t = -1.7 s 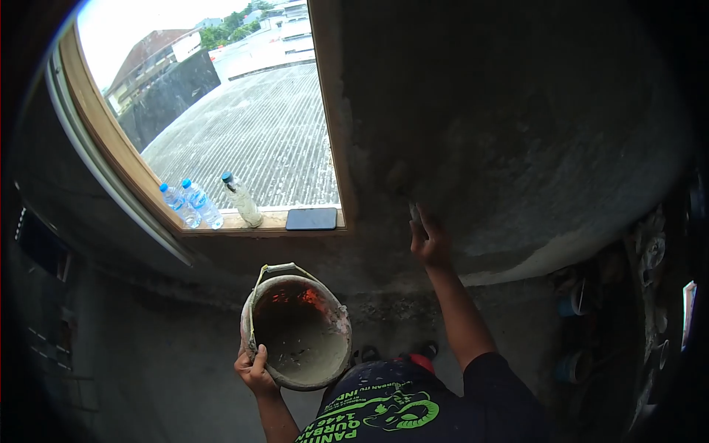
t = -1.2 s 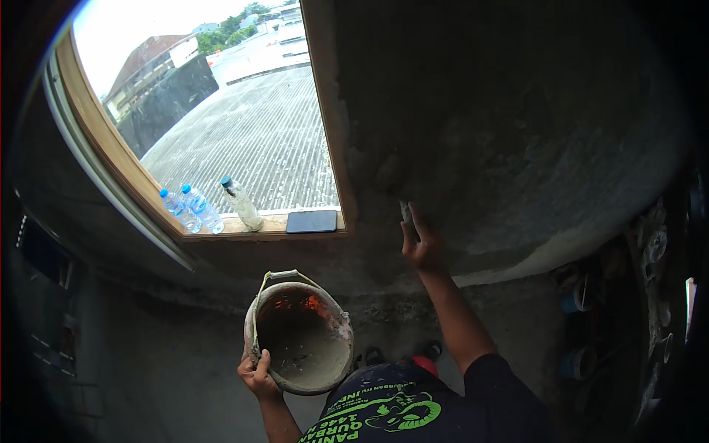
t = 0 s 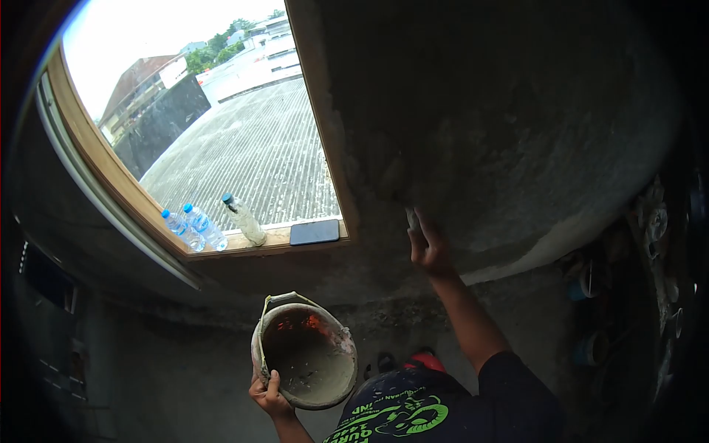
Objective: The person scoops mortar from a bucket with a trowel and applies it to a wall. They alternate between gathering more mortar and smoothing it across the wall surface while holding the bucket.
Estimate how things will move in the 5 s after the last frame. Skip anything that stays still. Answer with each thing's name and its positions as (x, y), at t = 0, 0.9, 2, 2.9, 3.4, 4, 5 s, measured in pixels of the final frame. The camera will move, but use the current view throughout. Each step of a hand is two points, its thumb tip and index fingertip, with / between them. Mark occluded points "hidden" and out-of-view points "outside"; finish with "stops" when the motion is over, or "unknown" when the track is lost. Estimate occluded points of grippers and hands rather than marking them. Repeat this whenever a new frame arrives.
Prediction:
mortar-coated orange bucket: (305, 356) (317, 344) (315, 346) (308, 352) (307, 351) (306, 351) (295, 355)
pointed mortar trowel: (401, 197) (429, 302) (348, 365) (396, 222) (436, 230) (398, 202) (344, 357)
left hand: (276, 374)/(275, 363) (287, 361)/(277, 338) (293, 360)/(291, 364) (273, 372)/(264, 355) (278, 372)/(276, 360) (273, 372)/(270, 359) (278, 373)/(278, 372)
right hand: (410, 229)/(414, 208) (439, 331)/(443, 316) (384, 346)/(381, 347) (421, 254)/(424, 232) (445, 253)/(452, 236) (417, 234)/(419, 214) (380, 348)/(375, 338)

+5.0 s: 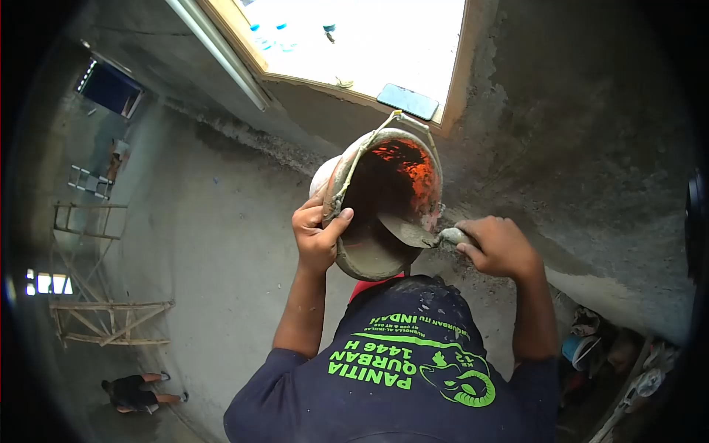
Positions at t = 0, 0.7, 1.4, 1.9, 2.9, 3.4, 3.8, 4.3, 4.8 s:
mortar-coated orange bucket: (379, 204) (384, 205) (370, 203) (368, 203) (363, 202) (364, 203) (364, 205) (357, 205) (370, 195)
pointed mortar trowel: (421, 235) (389, 244) (513, 170) (520, 149) (533, 154) (515, 143) (523, 145) (464, 221) (400, 230)
left hand: (348, 214)/(348, 214) (350, 210)/(343, 213) (328, 205)/(325, 176) (328, 205)/(328, 181) (325, 207)/(327, 188) (324, 209)/(326, 191) (325, 208)/(325, 188) (326, 213)/(325, 193) (338, 207)/(337, 205)
right hand: (462, 248)/(462, 235) (429, 244)/(428, 248) (514, 217)/(529, 189) (523, 185)/(535, 168) (532, 189)/(545, 173) (521, 178)/(526, 159) (521, 183)/(530, 163) (475, 253)/(484, 240) (439, 231)/(433, 217)

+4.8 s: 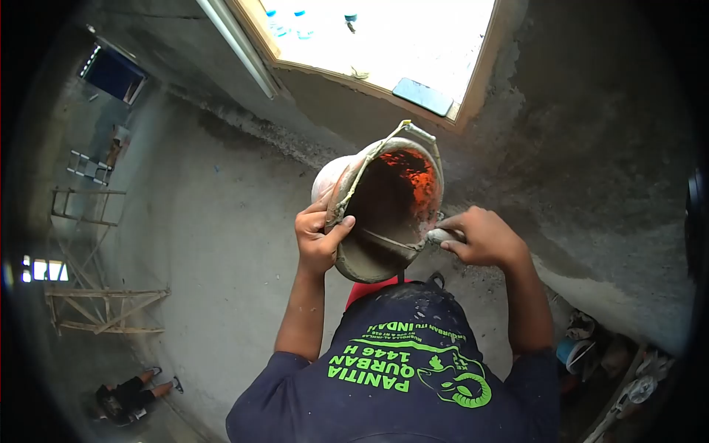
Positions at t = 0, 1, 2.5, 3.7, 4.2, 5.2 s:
mortar-coated orange bucket: (382, 208) (374, 196) (356, 197) (372, 199) (379, 202) (391, 207)
pointed mortar trowel: (410, 243) (477, 215) (530, 192) (517, 162) (540, 160) (533, 180)
left hand: (349, 219)/(348, 217) (330, 196)/(327, 168) (316, 195)/(322, 183) (331, 203)/(334, 186) (339, 206)/(340, 188) (352, 209)/(352, 186)
right hand: (448, 246)/(443, 230) (497, 264)/(479, 256) (522, 222)/(536, 210) (528, 198)/(532, 179) (550, 197)/(557, 177) (529, 210)/(540, 192)

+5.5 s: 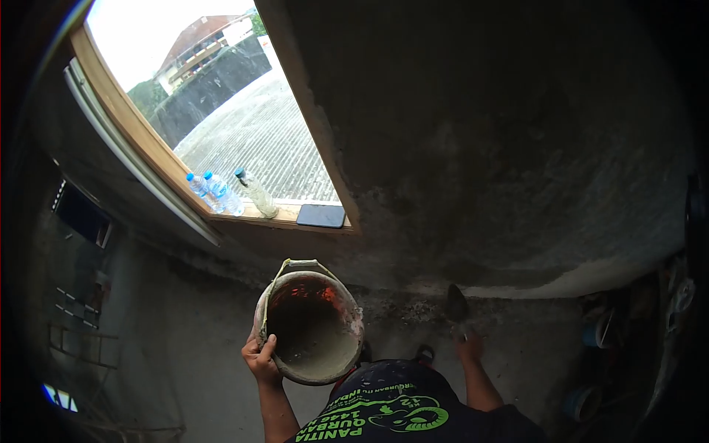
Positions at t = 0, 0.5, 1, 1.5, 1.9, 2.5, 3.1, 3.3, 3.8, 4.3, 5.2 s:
mortar-coated orange bucket: (309, 327) (323, 321) (325, 324) (320, 308) (318, 306) (314, 318) (310, 325) stops
pointed mortar trowel: (459, 312) (387, 333) (351, 346) (360, 333) (424, 252) (464, 225) (439, 224) (456, 181) (470, 205) (448, 222) (498, 220)
left hand: (272, 339)/(268, 320) (291, 331)/(293, 320) (296, 330)/(293, 332) (282, 309)/(283, 295) (280, 314)/(276, 290) (280, 326)/(276, 305) (276, 334)/(275, 317) (278, 332)/(277, 314) (278, 332)/(277, 316) (277, 335)/(275, 318) (275, 334)/(275, 322)
right hand: (457, 336)/(466, 324) (426, 341)/(424, 324) (378, 342)/(384, 335) (405, 340)/(405, 353) (451, 309)/(440, 292) (471, 260)/(478, 242) (463, 252)/(461, 231) (480, 227)/(481, 204) (482, 237)/(487, 215) (463, 248)/(462, 230) (504, 251)/(507, 232)

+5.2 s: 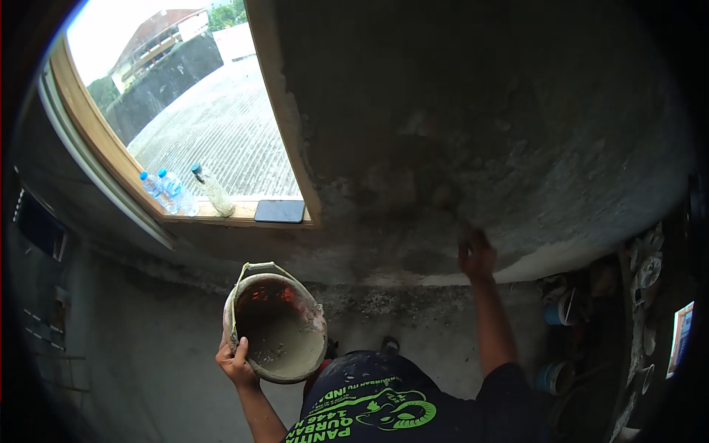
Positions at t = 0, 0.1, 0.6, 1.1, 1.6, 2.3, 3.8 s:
mortar-coated orange bucket: (276, 328) (276, 328) (277, 328) (279, 328) (283, 329) (276, 352) (311, 294)
pointed mortar trowel: (454, 212) (449, 235) (422, 210) (435, 182) (420, 346) (328, 364) (349, 309)
left hand: (243, 339)/(242, 326) (244, 344)/(242, 329) (244, 341)/(239, 324) (248, 343)/(243, 326) (251, 339)/(251, 326) (248, 355)/(248, 354) (277, 303)/(279, 295)
right hand: (461, 240)/(464, 222) (458, 265)/(459, 248) (438, 236)/(432, 216) (453, 217)/(451, 196) (426, 360)/(435, 355) (356, 376)/(363, 359) (385, 309)/(383, 322)

